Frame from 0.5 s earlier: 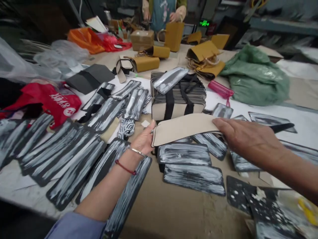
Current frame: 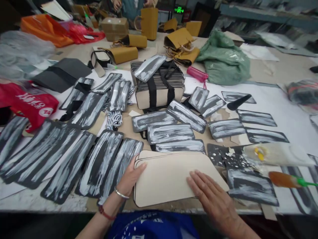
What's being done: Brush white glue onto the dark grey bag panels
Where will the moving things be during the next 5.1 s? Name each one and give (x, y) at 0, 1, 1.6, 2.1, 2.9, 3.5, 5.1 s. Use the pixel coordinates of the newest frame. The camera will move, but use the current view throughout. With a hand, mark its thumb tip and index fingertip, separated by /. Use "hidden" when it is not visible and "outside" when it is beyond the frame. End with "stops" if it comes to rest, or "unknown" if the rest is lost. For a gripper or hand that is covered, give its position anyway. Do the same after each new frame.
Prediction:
stack of beige panels: (174, 178) (180, 189) (177, 186) hidden hidden hidden (160, 215)
small batch of beige panels: hidden hidden hidden hidden (162, 92) (162, 91) (202, 179)
left hand: (148, 163)/(144, 154) (152, 179)/(151, 173) (152, 184)/(155, 177) (148, 126)/(148, 130) (167, 96)/(164, 78) (165, 98)/(164, 79) (156, 160)/(159, 154)

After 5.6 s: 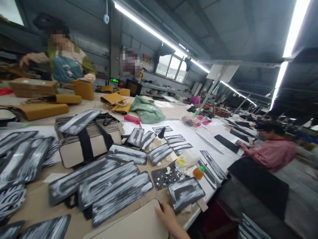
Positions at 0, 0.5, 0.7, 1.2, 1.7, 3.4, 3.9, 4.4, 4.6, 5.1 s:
small batch of beige panels: (134, 227) outside outside (128, 238) outside stops
dark grey glue-coated panel: (107, 181) (107, 181) (107, 181) (107, 181) (107, 181) (144, 189) outside outside outside outside
right hand: (157, 206)/(156, 207) (155, 210)/(156, 214) (154, 204)/(156, 199) (147, 173)/(145, 172) (147, 173)/(145, 172) unknown

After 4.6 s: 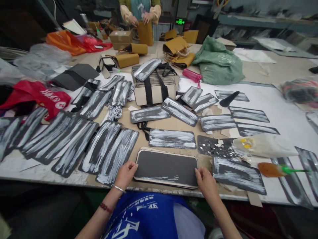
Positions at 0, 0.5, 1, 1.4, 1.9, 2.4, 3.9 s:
left hand: (138, 164)/(136, 170) (137, 165)/(136, 170) (139, 166)/(136, 171) (139, 166)/(136, 170) (137, 166)/(136, 169) (137, 166)/(137, 170) (157, 164)/(157, 150)

